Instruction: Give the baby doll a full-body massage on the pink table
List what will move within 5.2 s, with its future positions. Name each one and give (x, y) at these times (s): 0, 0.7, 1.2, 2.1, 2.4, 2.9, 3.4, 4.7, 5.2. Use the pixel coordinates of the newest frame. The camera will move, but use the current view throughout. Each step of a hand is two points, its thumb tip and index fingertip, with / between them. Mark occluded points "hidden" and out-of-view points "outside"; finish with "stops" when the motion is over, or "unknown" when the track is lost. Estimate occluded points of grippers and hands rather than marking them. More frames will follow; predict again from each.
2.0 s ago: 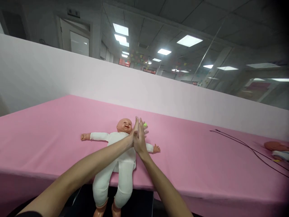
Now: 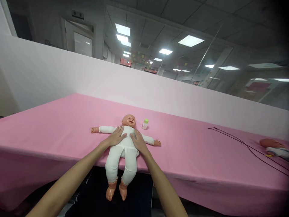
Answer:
baby doll in white bodysuit: (125, 143) (124, 144) (124, 143) (126, 137) stops
left hand: (128, 134)/(125, 127) (129, 133)/(126, 126) (129, 144)/(127, 135) (128, 131)/(125, 125) (132, 134)/(131, 128) (114, 161)/(118, 159) (108, 186)/(113, 180) (111, 137)/(112, 135) (109, 163)/(111, 161)
right hand: (131, 133)/(134, 129) (130, 132)/(131, 127) (126, 142)/(126, 134) (132, 131)/(133, 125) (128, 134)/(129, 128) (154, 133)/(155, 134) (155, 134)/(155, 138) (142, 123)/(144, 128) (151, 123)/(154, 129)

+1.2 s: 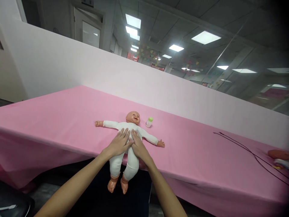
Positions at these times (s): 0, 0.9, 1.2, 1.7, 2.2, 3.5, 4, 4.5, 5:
baby doll in white bodysuit: (128, 139) (130, 134) stops
left hand: (133, 141)/(131, 131) (132, 128)/(129, 121) (136, 130)/(135, 124) (118, 156)/(122, 154) (110, 178)/(116, 173) (116, 132)/(116, 130) (112, 157)/(114, 155) (125, 124)/(125, 127) (104, 163)/(107, 159)
right hand: (129, 138)/(130, 130) (136, 127)/(137, 122) (132, 131)/(133, 124) (158, 132)/(159, 132) (159, 133)/(159, 137) (148, 120)/(149, 126) (156, 122)/(158, 128) (141, 123)/(144, 128) (159, 127)/(162, 132)

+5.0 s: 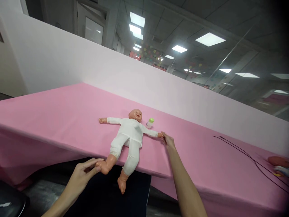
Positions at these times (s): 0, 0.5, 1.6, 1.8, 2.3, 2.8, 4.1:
left hand: (103, 165)/(105, 161) (126, 126)/(127, 127) (119, 145)/(120, 141) (108, 173)/(110, 169) (128, 131)/(127, 129) (113, 167)/(115, 164) (129, 130)/(128, 129)
right hand: (160, 129)/(163, 135) (140, 127)/(143, 132) (155, 124)/(156, 129) (158, 130)/(160, 136) (142, 128)/(144, 133) (159, 128)/(158, 134) (143, 126)/(145, 131)

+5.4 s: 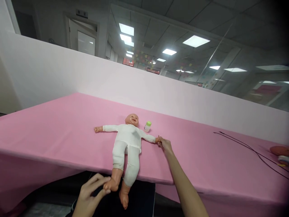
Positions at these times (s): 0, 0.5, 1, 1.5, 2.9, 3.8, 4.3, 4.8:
left hand: (110, 186)/(112, 180) (107, 167)/(110, 162) (101, 131)/(98, 132) (116, 118)/(114, 119) (110, 117)/(111, 121) (110, 117)/(110, 122) (125, 127)/(124, 127) (115, 119)/(115, 122)
right hand: (157, 134)/(158, 140) (149, 178)/(143, 181) (139, 196)/(132, 187) (148, 163)/(146, 154) (143, 183)/(145, 170) (141, 199)/(143, 183) (132, 146)/(135, 140) (134, 175)/(136, 162)

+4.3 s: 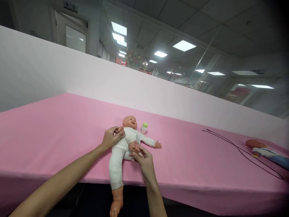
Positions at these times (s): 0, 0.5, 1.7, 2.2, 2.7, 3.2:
baby doll in white bodysuit: (125, 145) (128, 146) (131, 145) stops
left hand: (123, 131)/(122, 130) (111, 122)/(112, 125) (121, 130)/(119, 130) (116, 125)/(115, 126) unknown
right hand: (133, 152)/(134, 145) (136, 185)/(137, 169) (131, 157)/(132, 148) (139, 176)/(139, 162) (140, 190)/(140, 172) (135, 153)/(135, 145)

